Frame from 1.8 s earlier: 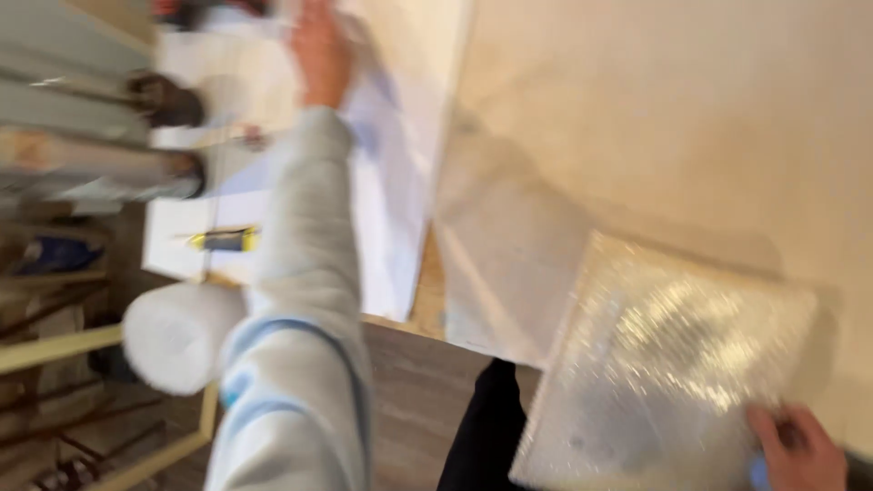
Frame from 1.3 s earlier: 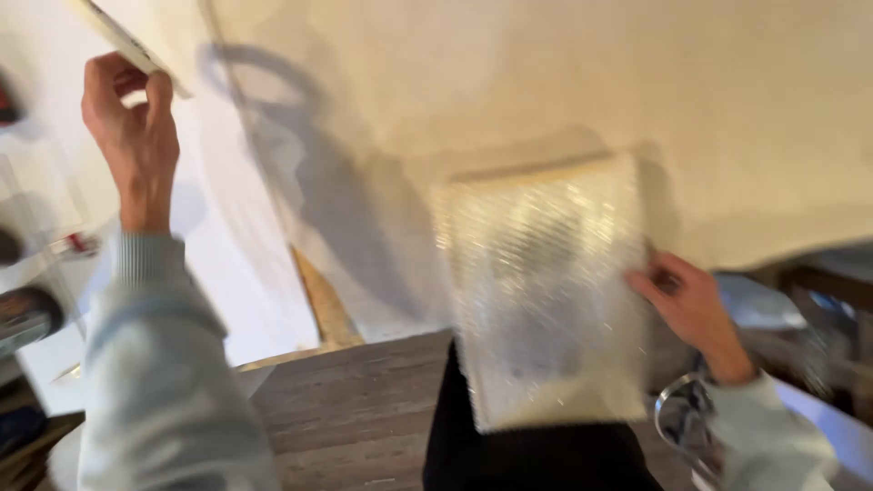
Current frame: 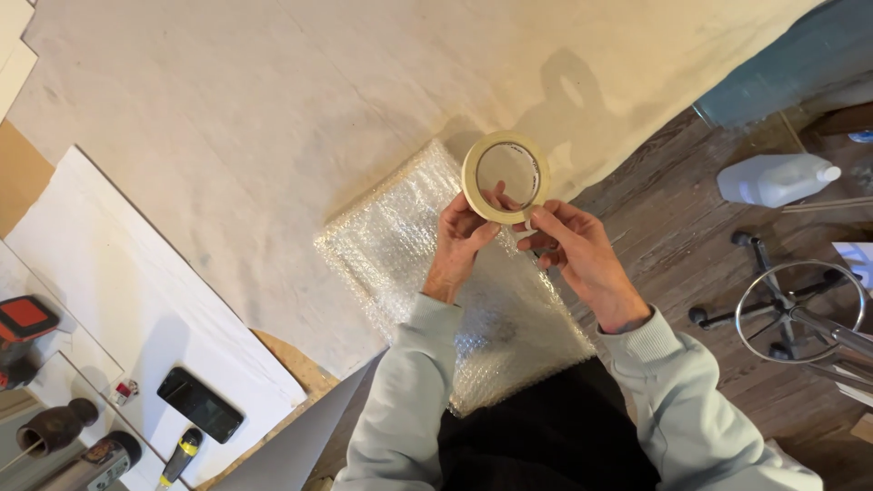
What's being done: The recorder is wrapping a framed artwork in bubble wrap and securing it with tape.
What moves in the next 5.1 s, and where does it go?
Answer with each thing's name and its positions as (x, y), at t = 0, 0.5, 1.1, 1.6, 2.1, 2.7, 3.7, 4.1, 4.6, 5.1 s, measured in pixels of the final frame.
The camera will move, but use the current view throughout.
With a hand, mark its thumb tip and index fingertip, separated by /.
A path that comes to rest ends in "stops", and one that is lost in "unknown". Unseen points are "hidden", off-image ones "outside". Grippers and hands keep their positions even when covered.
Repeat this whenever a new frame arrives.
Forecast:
bubble-wrapped framed artwork: (454, 277) (454, 277) (454, 277) (454, 277) (454, 277) (454, 277) (453, 269) (448, 266) (478, 272) (492, 267)
roll of masking tape: (506, 176) (532, 211) (528, 306) (469, 402) (497, 399) (469, 405) (450, 396) (408, 408) (384, 436) hidden
left hand: (501, 222)/(502, 198) (506, 229)/(513, 221) (506, 327)/(510, 308) (488, 456)/(490, 382) (518, 461)/(526, 384) (485, 448)/(493, 382) (475, 447)/(481, 377) (442, 440)/(443, 388) (401, 425)/(403, 395) (401, 400)/(405, 384)
right hand: (544, 211)/(532, 212) (574, 234)/(549, 218) (578, 258)/(564, 245) (580, 228)/(570, 229) (539, 245)/(527, 250) (525, 276)/(511, 273) (533, 274)/(542, 259) (540, 264)/(546, 254) (572, 264)/(580, 256) (594, 258)/(600, 246)

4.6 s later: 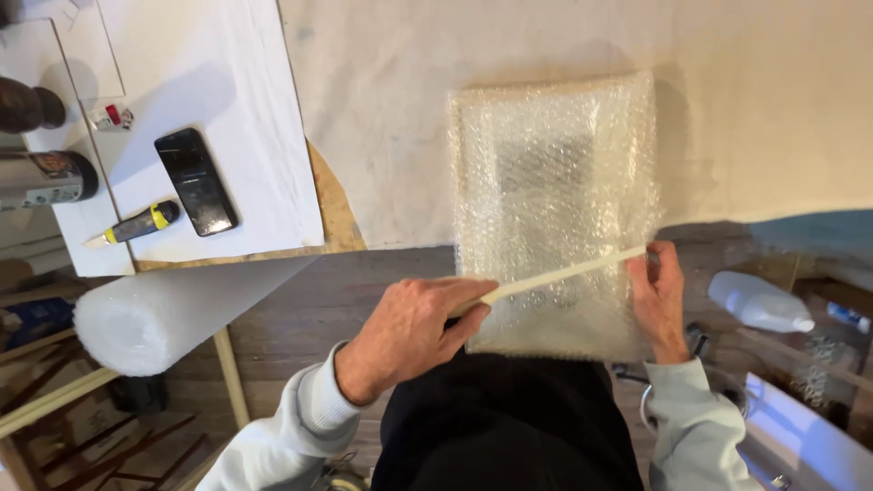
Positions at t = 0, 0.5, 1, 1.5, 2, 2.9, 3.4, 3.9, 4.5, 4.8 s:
bubble-wrapped framed artwork: (555, 218) (563, 222) (580, 232) (583, 228) (587, 233) (552, 245) (552, 245) (543, 241) (616, 129) (633, 124)
left hand: (484, 309)/(492, 283) (451, 297)/(460, 284) (457, 280)/(459, 272) (458, 280)/(460, 274) (482, 263)/(483, 257) (460, 292)/(464, 282) (444, 303)/(451, 295) (440, 307)/(448, 302) (470, 302)/(470, 279) (466, 300)/(470, 281)
right hand: (631, 254)/(637, 251) (650, 258)/(659, 251) (663, 268)/(673, 255) (670, 263)/(676, 258) (670, 269)/(677, 261) unknown

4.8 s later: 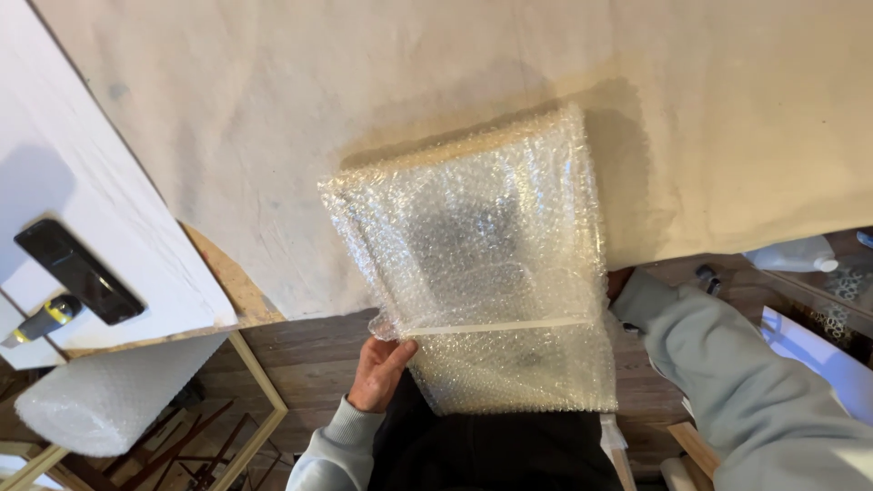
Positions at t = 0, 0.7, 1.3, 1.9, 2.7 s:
bubble-wrapped framed artwork: (480, 269) (501, 260) (532, 263) (555, 272) (544, 281)
left hand: (412, 345)/(416, 320) (387, 352)/(378, 364) (388, 344)/(373, 356) (401, 336)/(404, 332) (575, 301)/(611, 257)
right hand: (541, 270)/(536, 247) (554, 272)/(547, 256) (586, 270)/(574, 250) (627, 260)/(617, 259) (639, 249)/(628, 246)

